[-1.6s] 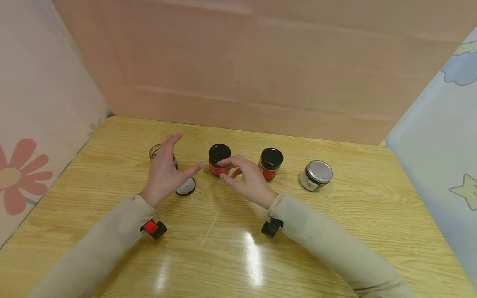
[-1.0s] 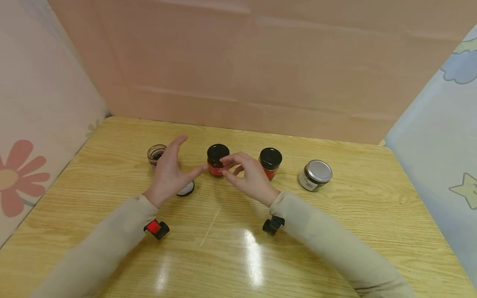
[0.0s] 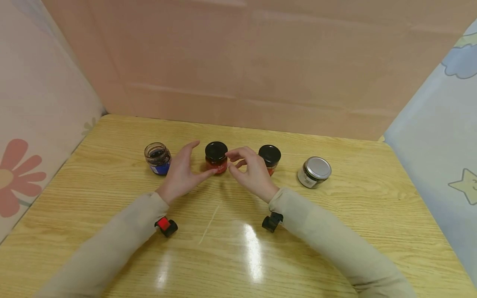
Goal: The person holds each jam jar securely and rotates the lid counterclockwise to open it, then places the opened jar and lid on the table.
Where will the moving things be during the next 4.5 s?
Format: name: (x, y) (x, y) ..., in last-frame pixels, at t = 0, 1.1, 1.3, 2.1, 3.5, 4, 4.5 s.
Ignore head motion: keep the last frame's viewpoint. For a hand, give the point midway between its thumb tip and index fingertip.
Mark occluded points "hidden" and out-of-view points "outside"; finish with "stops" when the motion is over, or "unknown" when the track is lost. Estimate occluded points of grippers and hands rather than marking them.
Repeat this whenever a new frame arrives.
black jar lid with white underside: (216, 150) (216, 151) (216, 151) (216, 150) (213, 151) (219, 155) (225, 159)
left hand: (210, 156) (219, 160) (219, 160) (221, 159) (217, 159) (219, 162) (222, 165)
right hand: (230, 160) (230, 159) (231, 160) (234, 160) stops

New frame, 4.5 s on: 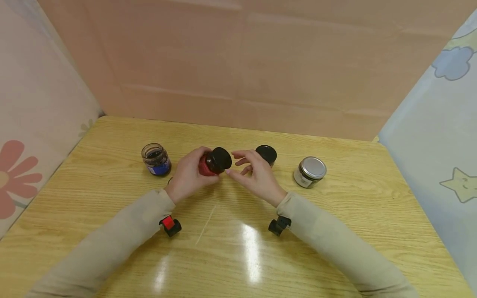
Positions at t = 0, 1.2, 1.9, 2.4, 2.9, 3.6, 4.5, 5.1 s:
glass jam jar with red label: (211, 165) (220, 171) (220, 175) (218, 173) stops
black jar lid with white underside: (221, 159) (231, 164) (232, 169) (230, 165) (230, 162) (230, 163) (232, 167) (231, 161)
left hand: (219, 166) (226, 174) (230, 180) (228, 176) (229, 174) (229, 174) (229, 175) (229, 171)
right hand: (232, 163) (228, 164) (228, 172) (228, 161) (228, 159) (229, 166) (229, 168) (229, 163)

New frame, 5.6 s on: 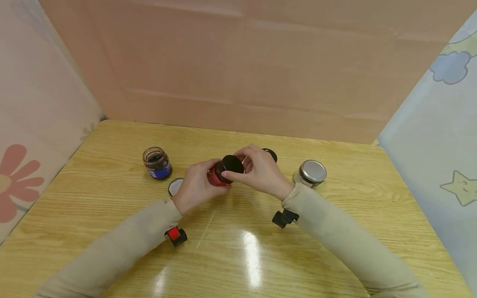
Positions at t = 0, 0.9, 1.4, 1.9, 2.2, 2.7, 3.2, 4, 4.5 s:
glass jam jar with red label: (219, 174) (220, 174) (221, 172) (219, 169) (218, 168) (217, 166) (216, 165) (214, 163) (213, 163)
black jar lid with white underside: (233, 166) (233, 168) (237, 162) (242, 160) (240, 161) (239, 165) (239, 169) (238, 174) (236, 176)
left hand: (230, 176) (230, 177) (228, 176) (226, 174) (225, 171) (223, 168) (221, 168) stops
right hand: (232, 169) (231, 169) (237, 164) (241, 159) (241, 162) (240, 166) (241, 170) (239, 176) (238, 178)

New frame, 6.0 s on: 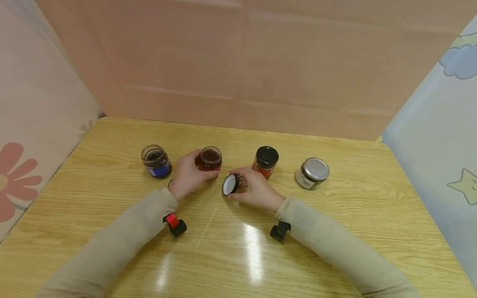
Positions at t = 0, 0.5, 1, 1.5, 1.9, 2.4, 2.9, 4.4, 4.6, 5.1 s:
left hand: (215, 163) (214, 161) (213, 162) (214, 161) (213, 162) (213, 162) (213, 162) (211, 154) (211, 154) (215, 151)
right hand: (232, 186) (229, 187) (229, 187) (229, 189) (228, 192) (228, 192) (229, 190) (237, 183) (239, 182) (246, 179)

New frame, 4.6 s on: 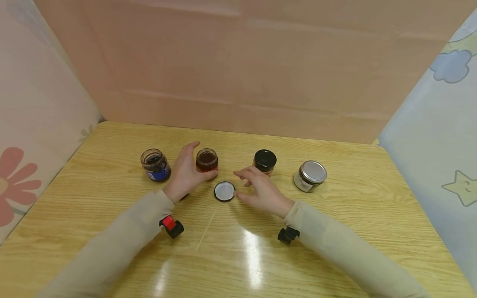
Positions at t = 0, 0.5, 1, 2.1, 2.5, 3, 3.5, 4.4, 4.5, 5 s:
left hand: (210, 157) (214, 154) (223, 153) (253, 159) (258, 161) (262, 163) (267, 166) (269, 168) (269, 168) (265, 169)
right hand: (238, 184) (245, 182) (254, 177) (279, 170) (280, 169) (278, 166) (277, 164) (274, 162) stops

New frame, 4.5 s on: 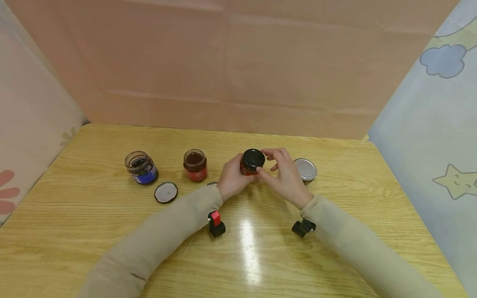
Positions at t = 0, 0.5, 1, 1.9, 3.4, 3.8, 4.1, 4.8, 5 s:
red-labeled jam jar with black lid: (252, 162) (248, 163) (247, 165) (247, 169) (248, 172) (248, 173) (247, 176) (246, 174) (247, 171)
left hand: (258, 168) (254, 169) (253, 169) (250, 172) (251, 178) (251, 183) (253, 184) (251, 182) (251, 179)
right hand: (263, 161) (259, 161) (256, 164) (253, 165) (254, 170) (254, 171) (253, 176) (252, 170) (255, 167)

